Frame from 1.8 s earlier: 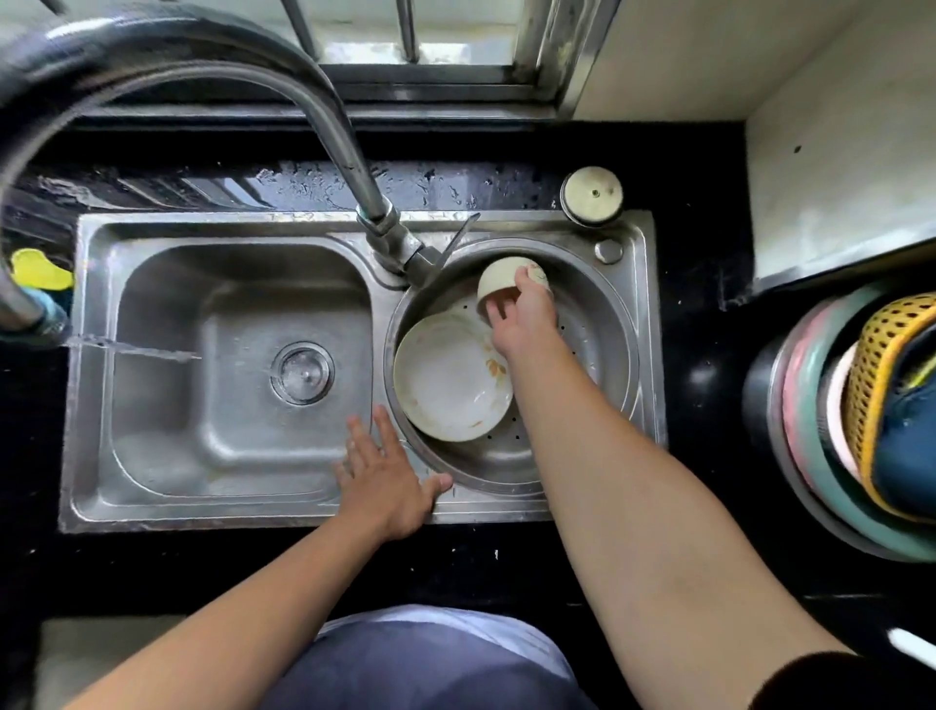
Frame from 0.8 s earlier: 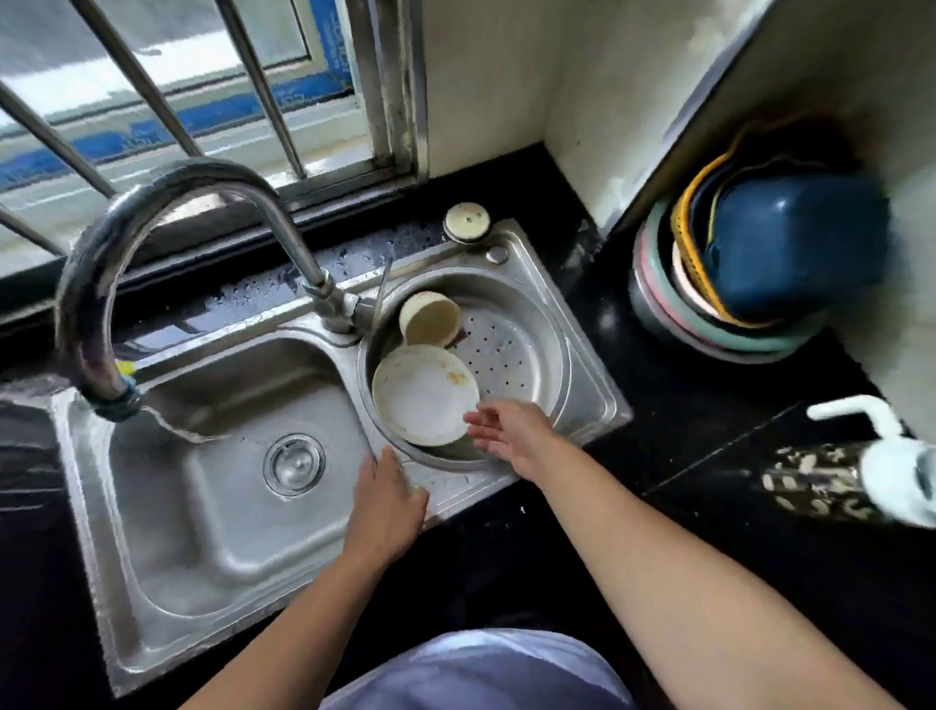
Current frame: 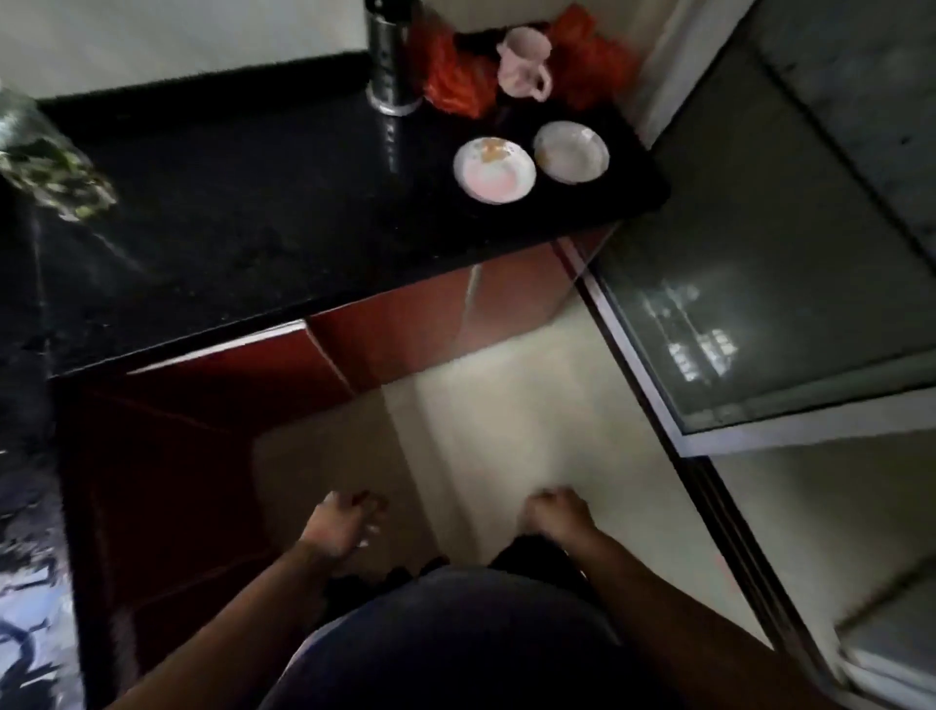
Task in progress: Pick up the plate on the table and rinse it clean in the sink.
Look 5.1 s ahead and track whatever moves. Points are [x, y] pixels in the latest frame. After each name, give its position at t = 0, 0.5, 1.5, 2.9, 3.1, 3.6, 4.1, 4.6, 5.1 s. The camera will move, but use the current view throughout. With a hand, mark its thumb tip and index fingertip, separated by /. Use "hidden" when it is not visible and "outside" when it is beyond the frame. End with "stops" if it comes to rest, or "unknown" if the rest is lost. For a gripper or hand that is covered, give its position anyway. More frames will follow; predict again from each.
white plate with orange bear print: [570, 152] [570, 152] [569, 140] [287, 441] [118, 520] outside outside outside outside
left hand: [370, 509]/[383, 516] [555, 396]/[578, 402] [561, 170]/[560, 174] [326, 484]/[291, 482] [178, 557]/[126, 565] outside outside outside outside
right hand: [534, 502]/[530, 511] [730, 466]/[728, 472] [599, 133]/[594, 141] [287, 381]/[300, 376] [115, 455]/[132, 448] outside outside outside outside

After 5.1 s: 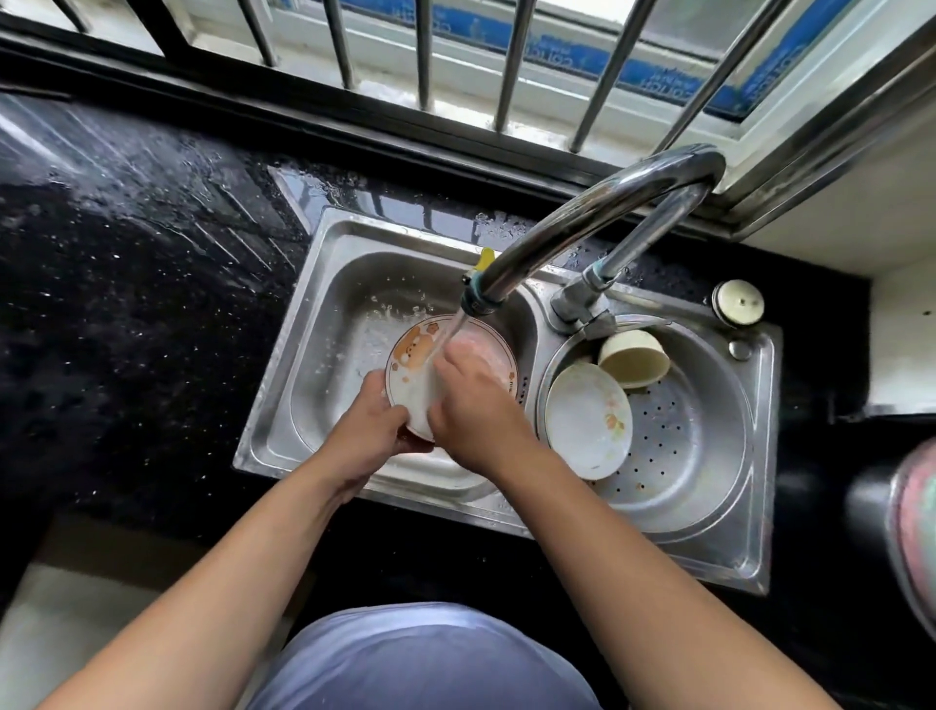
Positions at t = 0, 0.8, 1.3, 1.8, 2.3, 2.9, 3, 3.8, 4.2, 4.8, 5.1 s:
white plate with orange bear print: [450, 373] [446, 378] [449, 380] [433, 382] [418, 374] [478, 421] [505, 438] [725, 418] [697, 387] [686, 403] [685, 407]
left hand: [403, 420]/[412, 387] [412, 403]/[409, 386] [413, 405]/[412, 389] [403, 409]/[396, 388] [390, 412]/[377, 376] [436, 454]/[454, 447] [457, 461]/[470, 458] [543, 537]/[518, 482] [539, 549]/[514, 486] [565, 528]/[525, 462] [546, 533]/[520, 465]
right hand: [439, 406]/[436, 371] [415, 425]/[404, 404] [415, 422]/[410, 415] [414, 442]/[401, 421] [639, 324]/[635, 319] [547, 422]/[553, 360] [559, 441]/[554, 380] [774, 418]/[767, 413] [745, 393]/[737, 371] [743, 404]/[741, 383] [744, 408]/[742, 389]

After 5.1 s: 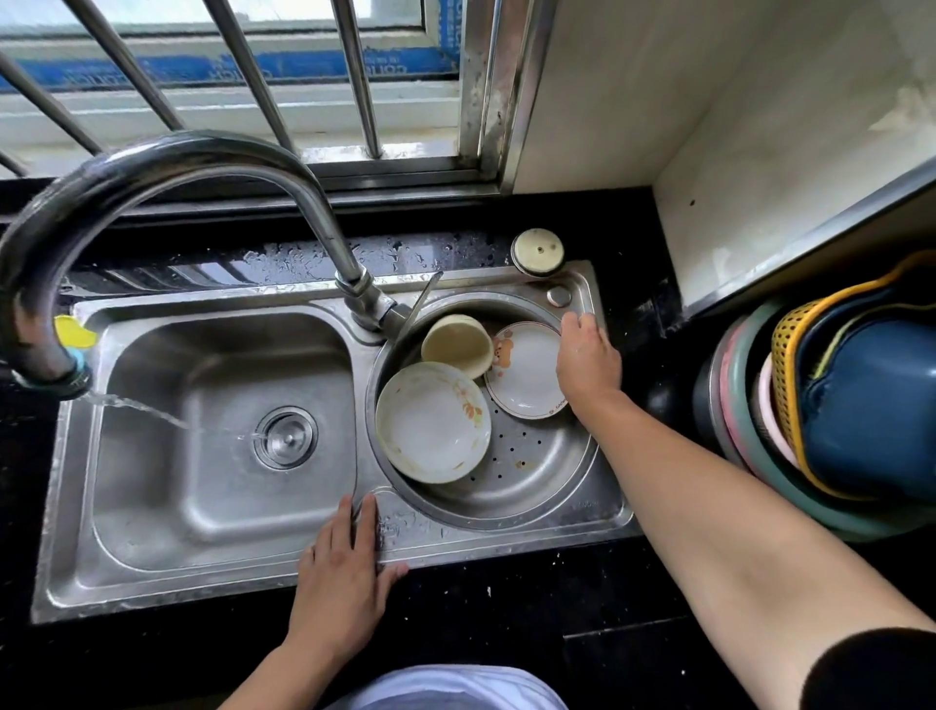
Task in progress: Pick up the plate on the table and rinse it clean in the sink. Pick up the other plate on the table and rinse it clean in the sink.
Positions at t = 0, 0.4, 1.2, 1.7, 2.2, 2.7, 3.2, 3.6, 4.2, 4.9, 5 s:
left hand: [404, 559]/[365, 495] [404, 560]/[365, 496] [404, 559]/[370, 490] outside outside outside outside outside outside outside outside
right hand: [576, 352]/[569, 333] [571, 360]/[567, 333] [567, 435]/[564, 436] outside outside outside outside outside outside outside outside

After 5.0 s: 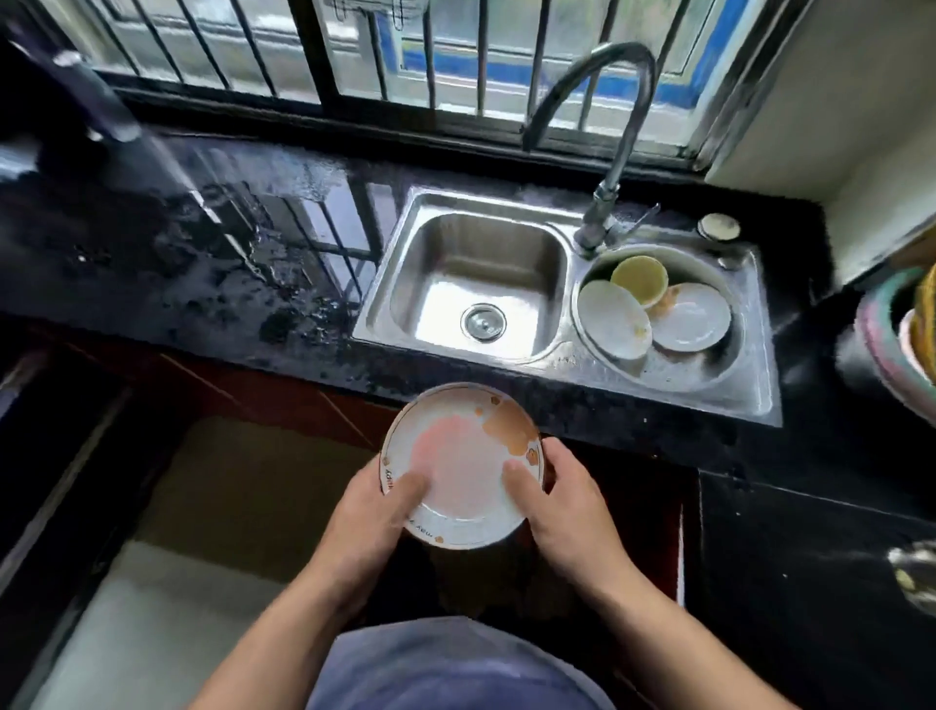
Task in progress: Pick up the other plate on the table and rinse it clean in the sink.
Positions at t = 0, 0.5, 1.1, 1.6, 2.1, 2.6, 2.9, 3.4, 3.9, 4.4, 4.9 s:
white plate with orange bear print: [462, 466] [441, 274] [480, 245] [489, 247] [490, 253] [483, 251] [485, 260] [478, 254] [499, 264] [495, 258] [511, 221]
chrome faucet lever: [638, 224] [638, 224] [632, 238] [634, 234] [631, 198] [631, 198] [631, 198] [631, 198] [635, 214] [641, 220] [641, 220]
left hand: [430, 471]/[437, 449] [422, 273]/[425, 270] [464, 237]/[458, 253] [474, 242]/[469, 254] [475, 254]/[470, 258] [469, 266]/[468, 271] [468, 264]/[459, 275] [451, 264]/[458, 276] [473, 275]/[478, 277] [478, 282]/[485, 278] [481, 229]/[496, 201]
right hand: [509, 459]/[513, 466] [598, 240]/[586, 260] [650, 219]/[643, 243] [653, 229]/[645, 243] [560, 238]/[552, 233] [473, 275]/[463, 266] [476, 272]/[468, 258] [471, 267]/[460, 281] [640, 217]/[645, 217] [574, 251]/[582, 220] [523, 254]/[528, 247]

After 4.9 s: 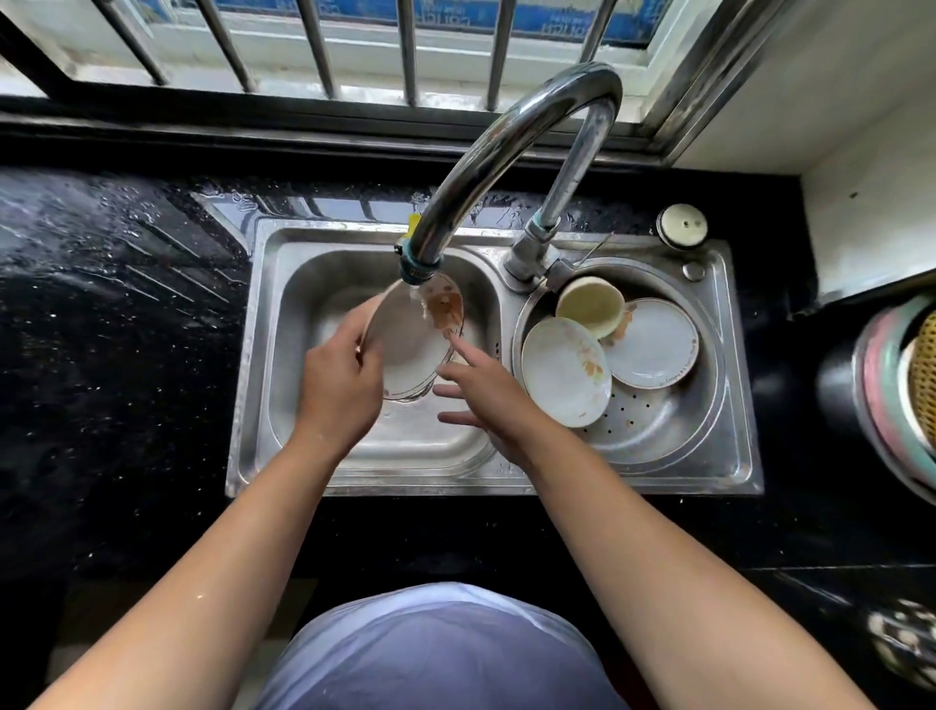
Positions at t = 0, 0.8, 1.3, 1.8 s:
white plate with orange bear print: [412, 335] [465, 389] [662, 433] [636, 416]
left hand: [370, 345]/[383, 293] [462, 437]/[461, 434] [507, 488]/[494, 457] [497, 502]/[493, 461]
right hand: [440, 369]/[445, 334] [511, 336]/[507, 367] [717, 435]/[697, 441] [682, 419]/[666, 411]

